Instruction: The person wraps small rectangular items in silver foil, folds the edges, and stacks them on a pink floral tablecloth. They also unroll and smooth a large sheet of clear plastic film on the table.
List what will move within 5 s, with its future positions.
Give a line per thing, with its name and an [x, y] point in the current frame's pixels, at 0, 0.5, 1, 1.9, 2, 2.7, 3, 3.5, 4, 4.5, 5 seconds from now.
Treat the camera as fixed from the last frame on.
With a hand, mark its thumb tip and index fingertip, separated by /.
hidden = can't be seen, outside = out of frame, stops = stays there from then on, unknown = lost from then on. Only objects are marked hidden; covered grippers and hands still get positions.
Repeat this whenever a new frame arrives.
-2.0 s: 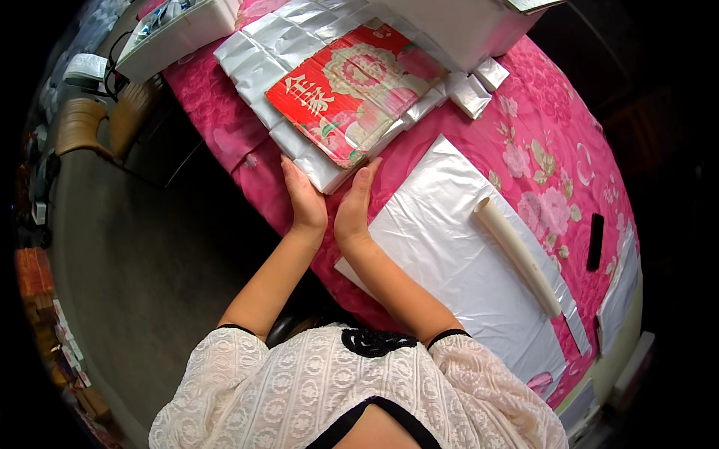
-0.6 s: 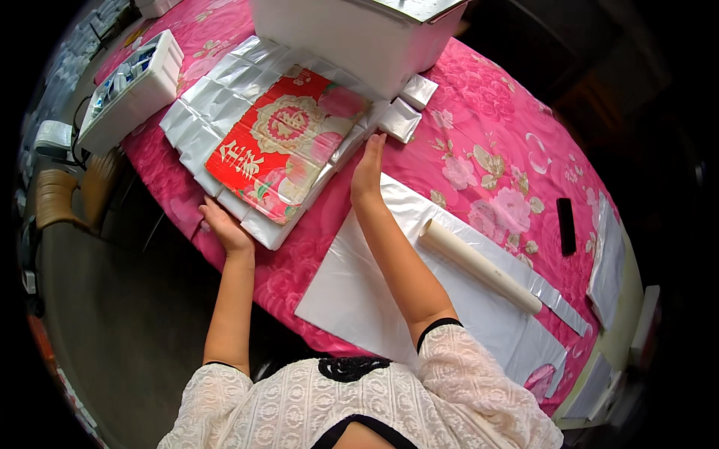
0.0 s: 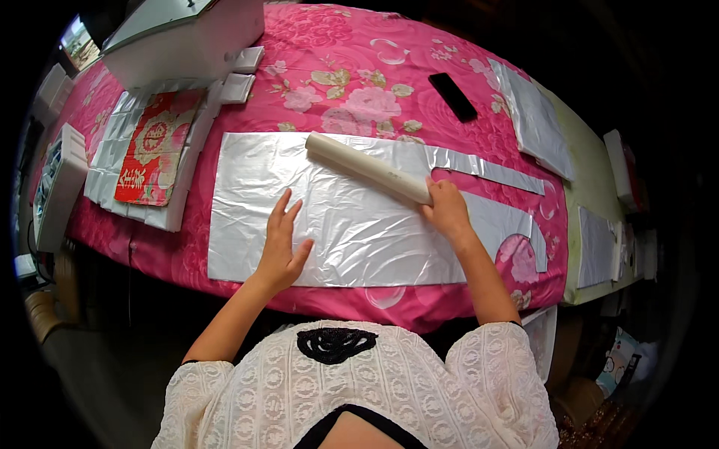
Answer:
white plastic tube: [380, 172] [399, 233] [415, 239] [416, 242] [416, 242] [416, 242] [417, 240] [426, 242] stops
thin translucent plastic bag: [343, 216] [343, 216] [379, 216] [352, 215] [353, 213] [364, 218] [327, 206] [334, 207] [337, 205] [339, 202] [353, 202]
left hand: [311, 241]/[298, 201] [400, 254]/[403, 213] [417, 263]/[423, 228] [376, 263]/[375, 267] [385, 267]/[380, 271] [349, 236]/[348, 244] [256, 211]/[255, 219] [395, 227]/[405, 200] [405, 242]/[406, 209] stops
right hand: [419, 209]/[428, 182] [452, 230]/[460, 207] [533, 235]/[535, 234] [389, 285]/[395, 268] [387, 277]/[393, 263] [538, 255]/[540, 253] [404, 310]/[416, 305] [413, 313]/[424, 311] [422, 236]/[428, 243] [493, 152]/[487, 147] [419, 155]/[410, 132]

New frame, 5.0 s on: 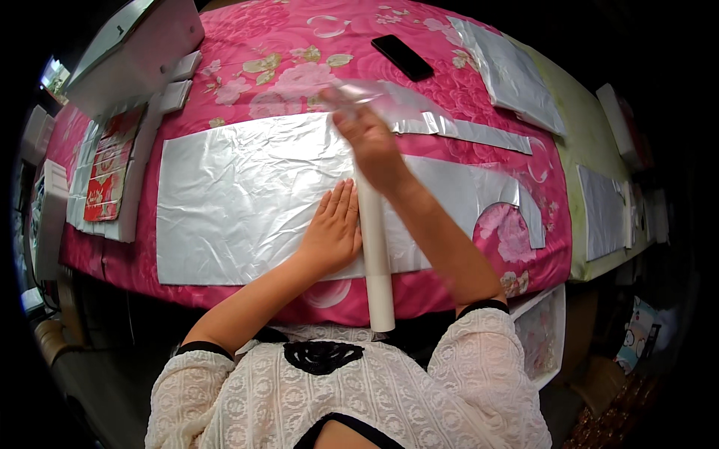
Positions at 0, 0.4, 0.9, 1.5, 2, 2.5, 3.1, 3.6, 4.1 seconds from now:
white plastic tube: [373, 221] [373, 221] [373, 221] [373, 221] [367, 221] [228, 234] [168, 230] [213, 229] [270, 244]
thin translucent plastic bag: [298, 189] [281, 189] [282, 195] [282, 195] [271, 196] [233, 209] [188, 202] [246, 180] [287, 211]
right hand: [333, 116]/[327, 95] [158, 264]/[147, 225] [395, 134]/[409, 100] [521, 124]/[548, 119] [376, 266]/[365, 223] [249, 252]/[227, 226] [159, 222]/[169, 178] [192, 196]/[198, 171] [263, 188]/[272, 184]

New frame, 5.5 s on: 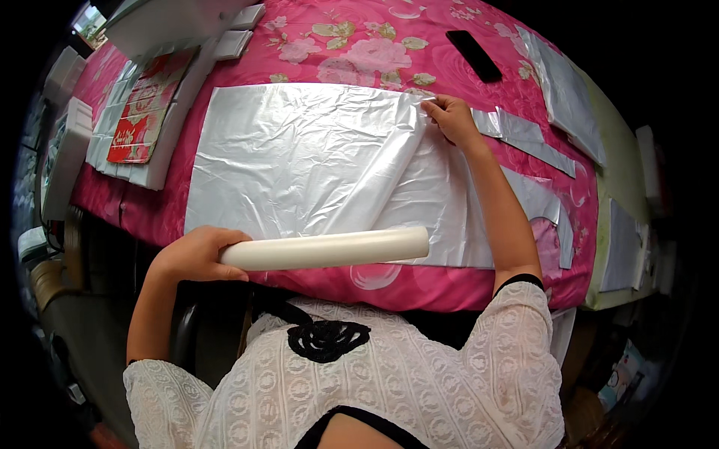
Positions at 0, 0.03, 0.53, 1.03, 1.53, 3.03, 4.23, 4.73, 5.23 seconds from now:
white plastic tube: [324, 250] [334, 237] [362, 187] [394, 177] [379, 214] [377, 115] stops
thin translucent plastic bag: [382, 180] [379, 180] [377, 162] [370, 192] [365, 181] [368, 168] [372, 188] [377, 188] [378, 183]
left hand: [247, 280]/[252, 249] [255, 264]/[259, 230] [365, 295]/[375, 237] [364, 292]/[376, 243] [369, 298]/[374, 246] [360, 214]/[355, 174] [356, 226]/[358, 193] [374, 207]/[379, 166] [385, 225]/[370, 163]
right hand: [424, 105]/[424, 108] [416, 105]/[416, 108] [395, 103]/[396, 104] [424, 204]/[419, 173] [420, 227]/[405, 202] [380, 191]/[383, 198] [388, 213]/[385, 209] [382, 183]/[392, 201] [381, 196]/[394, 164]

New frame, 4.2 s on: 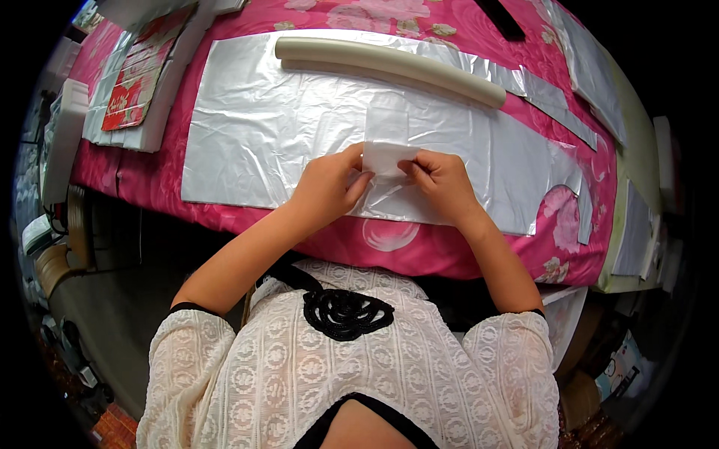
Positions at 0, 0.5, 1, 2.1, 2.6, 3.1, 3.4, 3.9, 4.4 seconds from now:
white plastic tube: [394, 63] [394, 63] [394, 63] [394, 63] [391, 67] [400, 96] [400, 96] [399, 99] [391, 130]
thin translucent plastic bag: [388, 140] [393, 140] [394, 135] outside outside stops
left hand: [370, 181]/[373, 144] [390, 160]/[398, 115] [401, 180]/[387, 111] [253, 216]/[240, 182] [271, 211]/[262, 177] [302, 187]/[296, 150] stops
right hand: [405, 167]/[401, 163] [398, 135]/[409, 155] [398, 149]/[413, 115] outside [409, 78]/[415, 60] [497, 22]/[508, 18] [486, 22]/[498, 23] [470, 117]/[467, 96] [448, 185]/[448, 143]

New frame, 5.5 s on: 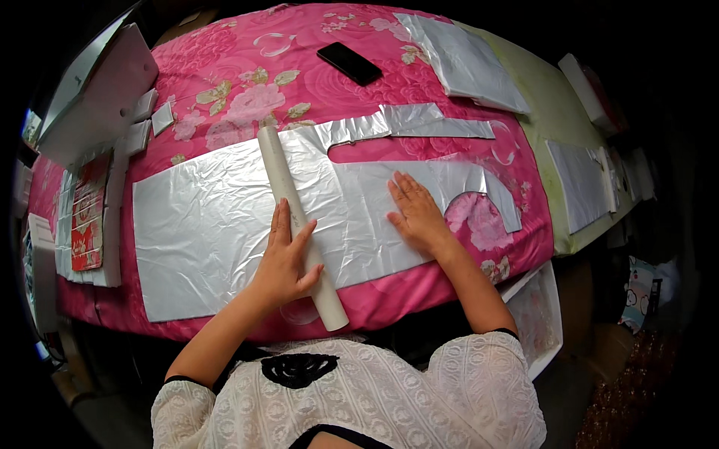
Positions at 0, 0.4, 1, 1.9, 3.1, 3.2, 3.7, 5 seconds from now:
white plastic tube: [299, 227] [317, 232] [311, 239] [330, 233] [334, 226] [334, 226] [334, 226] [328, 230]
thin translucent plastic bag: [315, 213] [335, 213] [271, 219] [260, 221] [249, 207] [247, 207] [240, 225] [232, 229]
left hand: [318, 267]/[315, 223] [334, 273]/[335, 228] [202, 248]/[206, 250] [319, 245]/[312, 207] [319, 247]/[310, 207] [318, 247]/[309, 207] [325, 247]/[317, 209] [307, 246]/[304, 201]
right hand: [390, 215]/[392, 183] [482, 181]/[486, 178] [316, 321]/[338, 296] [346, 316]/[370, 313] [187, 188]/[190, 156] [164, 225]/[169, 184] [297, 162]/[278, 134] [343, 281]/[324, 242]

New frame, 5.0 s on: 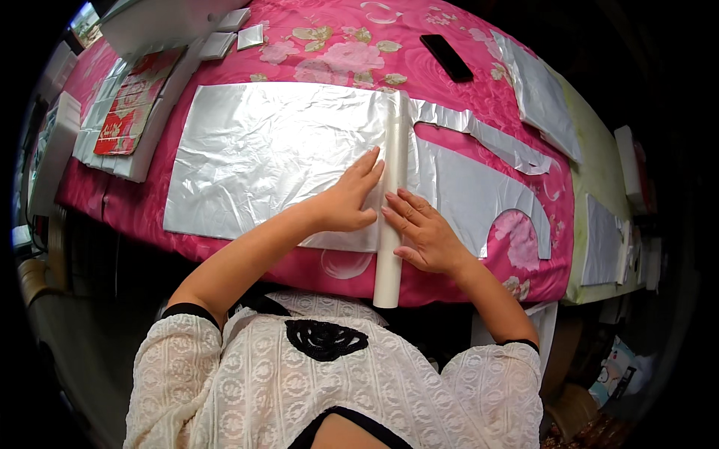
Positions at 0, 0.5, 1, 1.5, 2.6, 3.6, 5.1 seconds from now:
white plastic tube: [394, 196] [256, 179] [200, 170] [266, 177] [279, 241] [324, 230] [347, 213]
thin translucent plastic bag: [294, 163] [242, 156] [209, 151] [280, 145] [302, 209] [363, 165] [347, 175]
left hand: [368, 204]/[380, 161] [171, 210]/[180, 194] [204, 257]/[177, 231] [247, 278]/[268, 261] [243, 286]/[274, 297] [240, 249]/[250, 218] [343, 294]/[348, 241]
right hand: [395, 248]/[388, 205] [263, 219]/[242, 191] [181, 171]/[182, 130] [252, 133]/[262, 118] [336, 145]/[342, 150] [399, 106]/[399, 111] [379, 221]/[366, 193]

